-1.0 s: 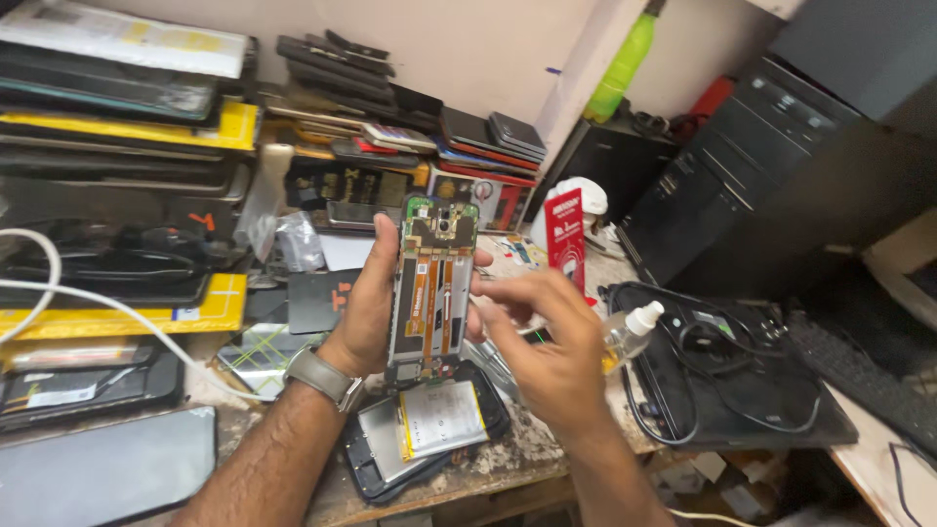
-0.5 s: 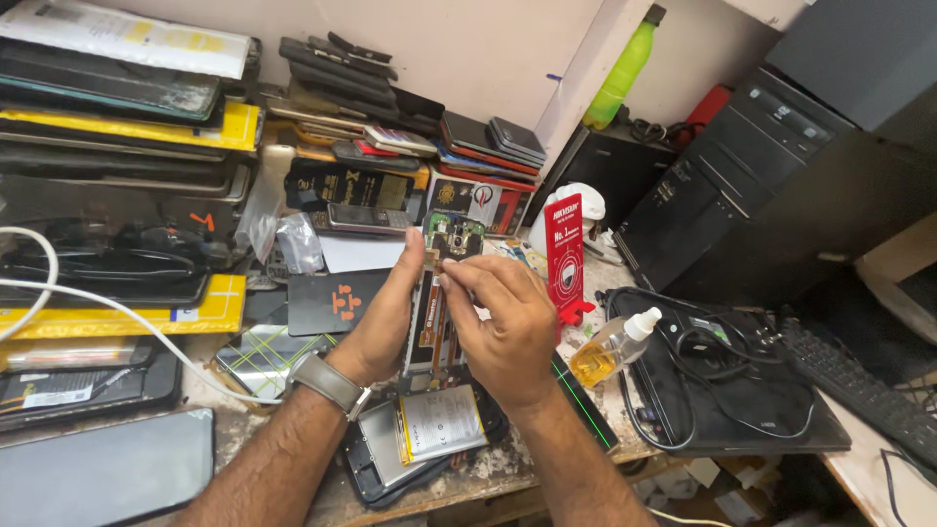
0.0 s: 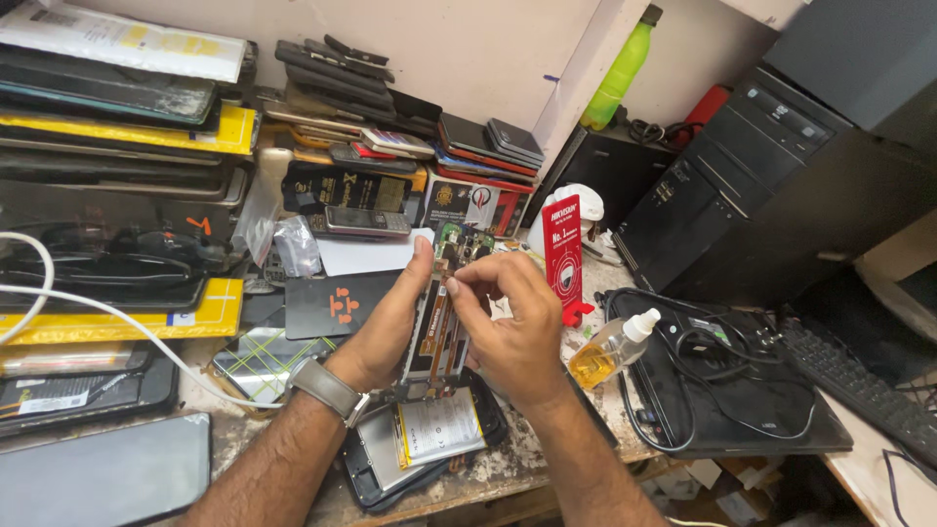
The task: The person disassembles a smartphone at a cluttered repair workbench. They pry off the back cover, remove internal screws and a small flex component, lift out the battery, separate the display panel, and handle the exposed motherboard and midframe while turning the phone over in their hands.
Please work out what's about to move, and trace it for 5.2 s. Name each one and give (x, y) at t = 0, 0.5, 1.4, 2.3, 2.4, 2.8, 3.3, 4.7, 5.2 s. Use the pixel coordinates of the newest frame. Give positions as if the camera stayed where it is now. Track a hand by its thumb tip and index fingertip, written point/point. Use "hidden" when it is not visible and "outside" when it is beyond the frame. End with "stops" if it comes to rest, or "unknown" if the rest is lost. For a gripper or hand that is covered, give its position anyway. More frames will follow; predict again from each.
right hand: (455, 283)/(462, 276) (452, 288)/(461, 283) (452, 292)/(461, 290) (457, 297)/(464, 279) (457, 297)/(461, 279) (462, 301)/(465, 279) (444, 291)/(446, 276) (454, 294)/(450, 283) (456, 299)/(466, 294)

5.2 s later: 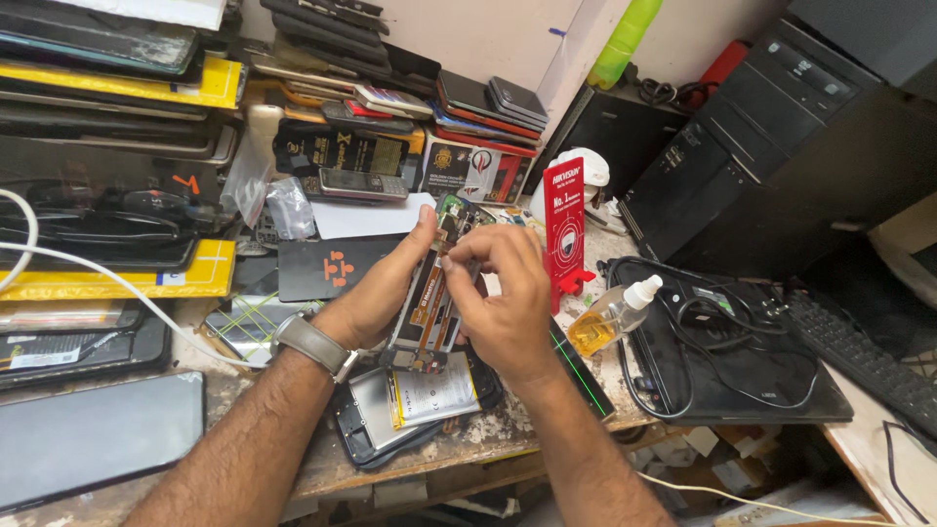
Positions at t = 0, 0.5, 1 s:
left hand: (424, 210)/(484, 258) (417, 206)/(477, 237) (418, 198)/(477, 250)
right hand: (449, 260)/(459, 255) (444, 263)/(451, 251) (439, 288)/(456, 253)

